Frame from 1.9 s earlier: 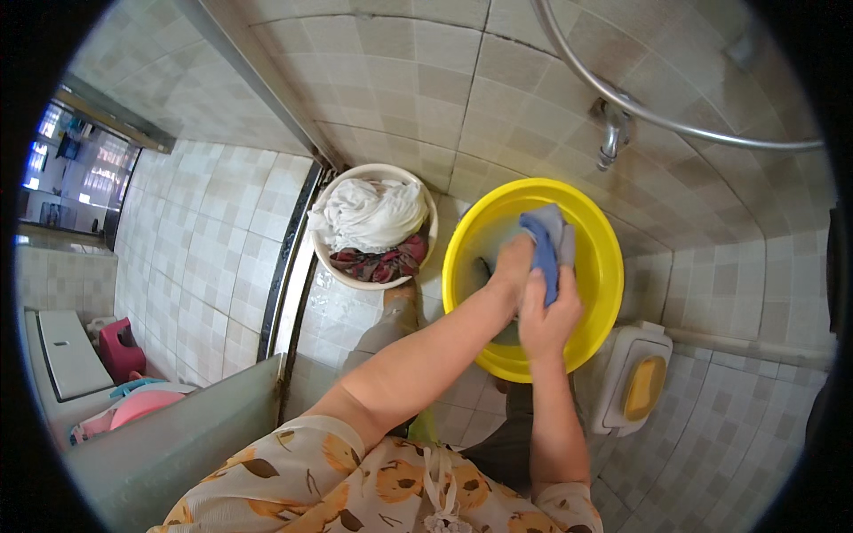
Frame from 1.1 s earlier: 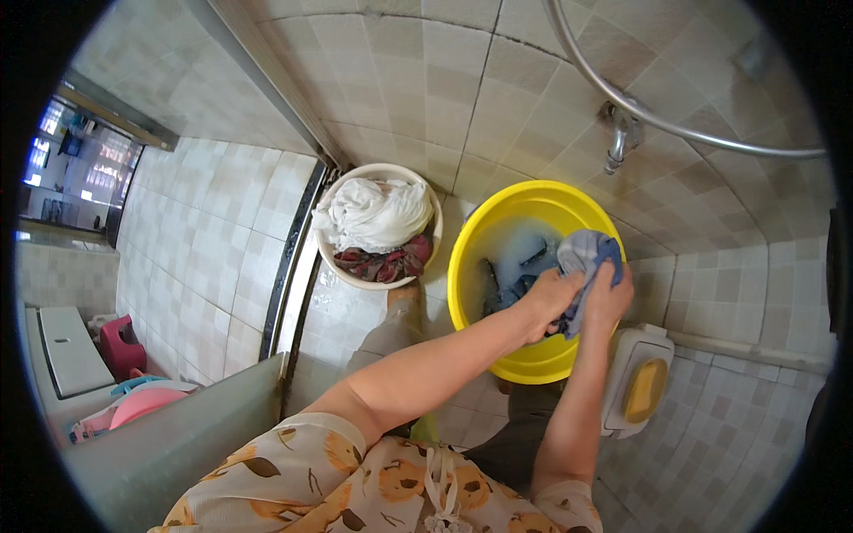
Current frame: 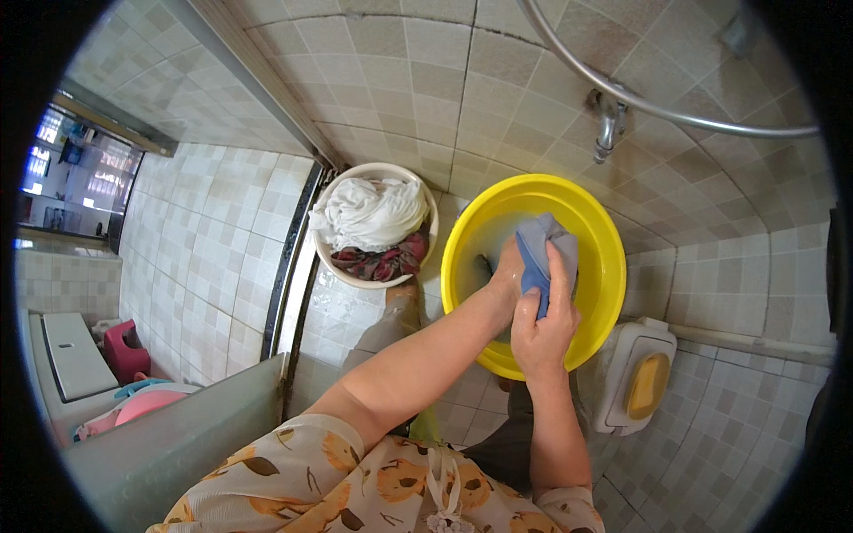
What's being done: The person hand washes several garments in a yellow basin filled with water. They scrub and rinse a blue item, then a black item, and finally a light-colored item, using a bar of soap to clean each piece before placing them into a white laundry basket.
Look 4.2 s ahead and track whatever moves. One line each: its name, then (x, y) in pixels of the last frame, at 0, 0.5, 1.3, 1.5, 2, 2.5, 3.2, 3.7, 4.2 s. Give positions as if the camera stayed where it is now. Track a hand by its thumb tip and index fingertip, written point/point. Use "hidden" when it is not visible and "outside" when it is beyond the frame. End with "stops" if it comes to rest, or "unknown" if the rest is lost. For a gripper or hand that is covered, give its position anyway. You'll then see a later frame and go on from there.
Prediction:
blue and grey garment: (545, 255) (581, 264) (576, 246) (576, 268) (576, 240) (543, 251) (543, 254) (575, 271) (569, 247)
left hand: (542, 232)/(555, 237) (561, 225)/(588, 236) (580, 251)/(591, 258) (563, 239)/(575, 248) (576, 231)/(587, 242) (553, 225)/(565, 232) (540, 220)/(550, 226) (556, 225)/(581, 239) (559, 247)/(579, 260)
right hand: (537, 292)/(551, 246) (613, 253)/(610, 240) (580, 225)/(589, 241) (582, 260)/(597, 244) (575, 225)/(594, 231) (516, 280)/(533, 272) (526, 283)/(537, 273) (585, 267)/(591, 254) (572, 245)/(580, 242)

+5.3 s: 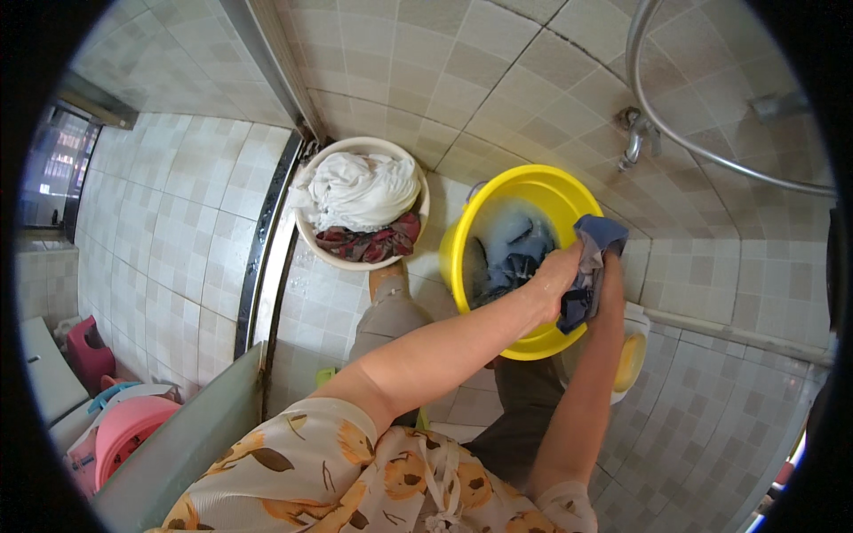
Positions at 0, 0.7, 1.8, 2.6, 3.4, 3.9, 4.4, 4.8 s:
blue and grey garment: (590, 264) (580, 246) (581, 267) (587, 239) (597, 237) (591, 242) stops
left hand: (581, 242)/(596, 256) (577, 231)/(583, 236) (568, 239)/(583, 255) (586, 229)/(600, 236) (584, 214)/(603, 222) (580, 217)/(603, 222) (589, 220)/(599, 223) (571, 205)/(583, 221)
right hand: (604, 252)/(588, 243) (585, 240)/(599, 235) (596, 251)/(599, 251) (621, 254)/(614, 246) (614, 271)/(616, 271) (613, 276)/(613, 257) (580, 274)/(584, 254) (580, 280)/(580, 259)

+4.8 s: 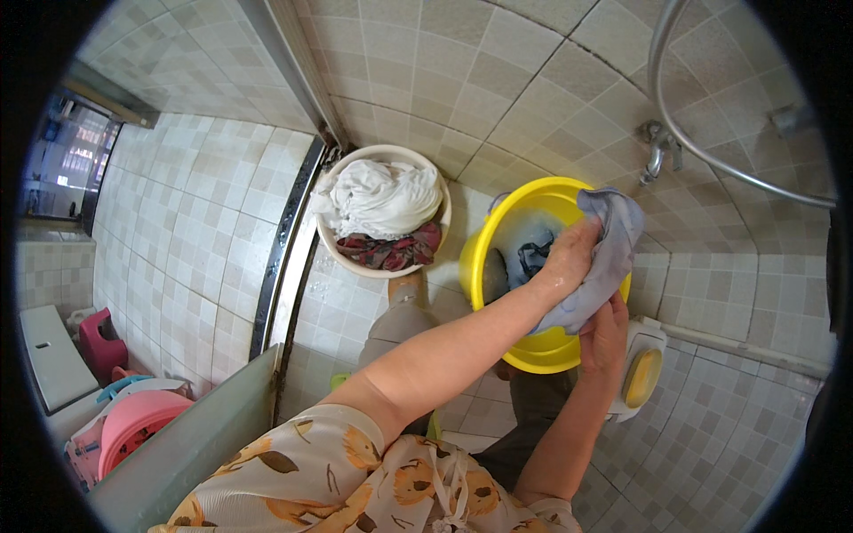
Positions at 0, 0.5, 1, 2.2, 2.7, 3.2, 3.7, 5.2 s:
blue and grey garment: (606, 257) (616, 280) (585, 261) (633, 279) (674, 267) (569, 260) (561, 256) (620, 276)
left hand: (591, 218)/(603, 234) (598, 242)/(594, 245) (591, 243)/(596, 256) (609, 227)/(618, 257) (625, 259)/(615, 301) (568, 226)/(583, 227) (563, 233)/(578, 236) (616, 313)/(607, 292)
right hand: (598, 293)/(599, 273) (646, 298)/(652, 280) (606, 241)/(611, 245) (685, 256)/(670, 244) (729, 255)/(719, 239) (553, 292)/(563, 291) (567, 278)/(579, 254) (669, 252)/(665, 246)

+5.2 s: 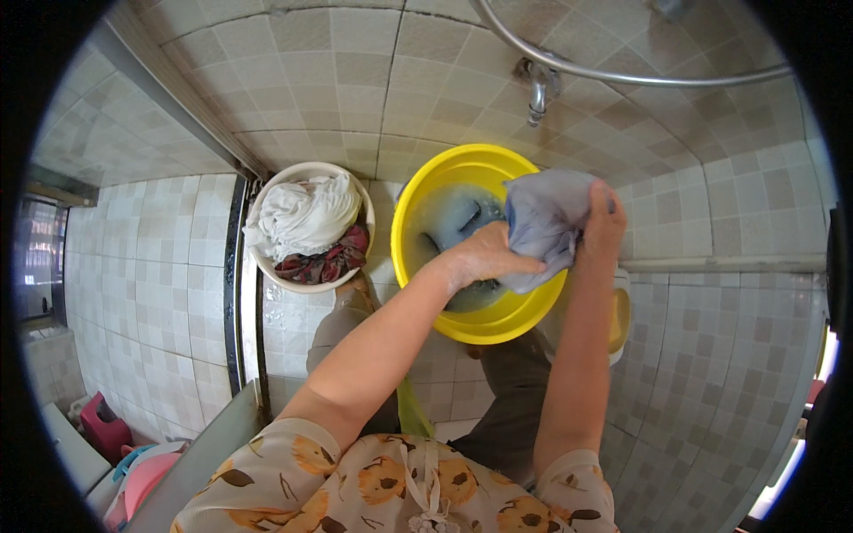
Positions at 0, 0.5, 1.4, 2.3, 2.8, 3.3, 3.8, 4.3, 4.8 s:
blue and grey garment: (545, 223) (487, 232) (495, 253) (474, 235) (463, 238) (468, 249) (428, 240) (463, 247) (448, 258)
left hand: (546, 261)/(536, 242) (461, 184)/(491, 187) (500, 205)/(518, 212) (457, 220)/(479, 231) (444, 226)/(427, 233) (439, 231)/(434, 236) (437, 227)/(454, 228) (460, 249)/(440, 237) (475, 263)/(465, 244)
right hand: (593, 184)/(590, 179) (525, 222)/(519, 225) (523, 222)/(513, 206) (476, 227)/(485, 228) (472, 223)/(481, 211) (459, 235)/(460, 239) (428, 241)/(444, 240) (461, 251)/(466, 246) (445, 249)/(451, 246)

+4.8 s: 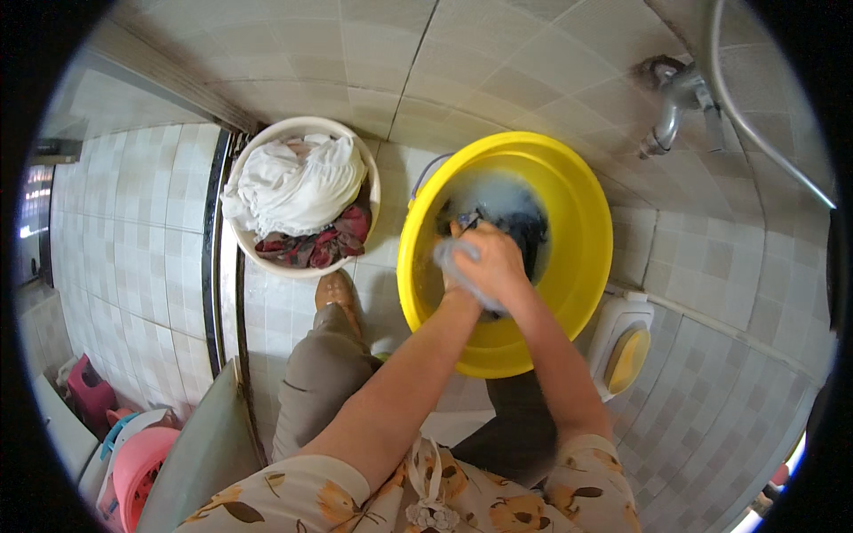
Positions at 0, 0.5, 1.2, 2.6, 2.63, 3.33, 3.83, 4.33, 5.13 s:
blue and grey garment: (461, 260) (488, 263) (484, 253) (542, 274) (538, 271) (538, 274) (335, 160) (295, 188) (295, 191)
left hand: (491, 267)/(482, 239) (468, 234)/(457, 232) (472, 224)/(485, 231) (540, 230)/(543, 238) (541, 229)/(539, 237) (544, 225)/(538, 239) (322, 71)/(343, 99) (305, 212)/(287, 168) (297, 213)/(276, 174)
right hand: (461, 257)/(468, 250) (495, 232)/(499, 235) (493, 210)/(498, 216) (567, 236)/(556, 220) (568, 233)/(558, 220) (589, 232)/(572, 219) (553, 231)/(542, 220) (548, 234)/(553, 227) (465, 287)/(472, 270)

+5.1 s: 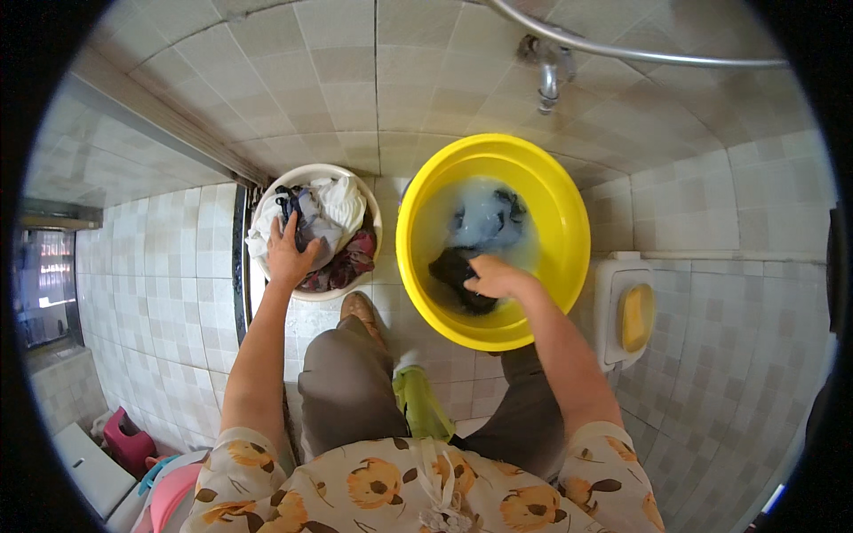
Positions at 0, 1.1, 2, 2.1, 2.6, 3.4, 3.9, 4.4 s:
blue and grey garment: (309, 221) (338, 265) (338, 265) (338, 265) (338, 265) hidden hidden hidden
black garment: (462, 277) (500, 245) (495, 249) (478, 250) (502, 267) (515, 290) (514, 285) (495, 260)
left hand: (313, 243)/(291, 212) (477, 222)/(495, 223) (550, 208)/(553, 218) (496, 200)/(498, 202) (408, 212)/(416, 216) (452, 225)/(440, 219) (465, 206)/(458, 203) (440, 186)/(427, 189)
right hand: (467, 281)/(472, 267) (528, 213)/(534, 218) (482, 264)/(477, 250) (488, 256)/(482, 249) (590, 249)/(588, 236) (604, 267)/(597, 263) (603, 260)/(583, 262) (576, 221)/(567, 213)

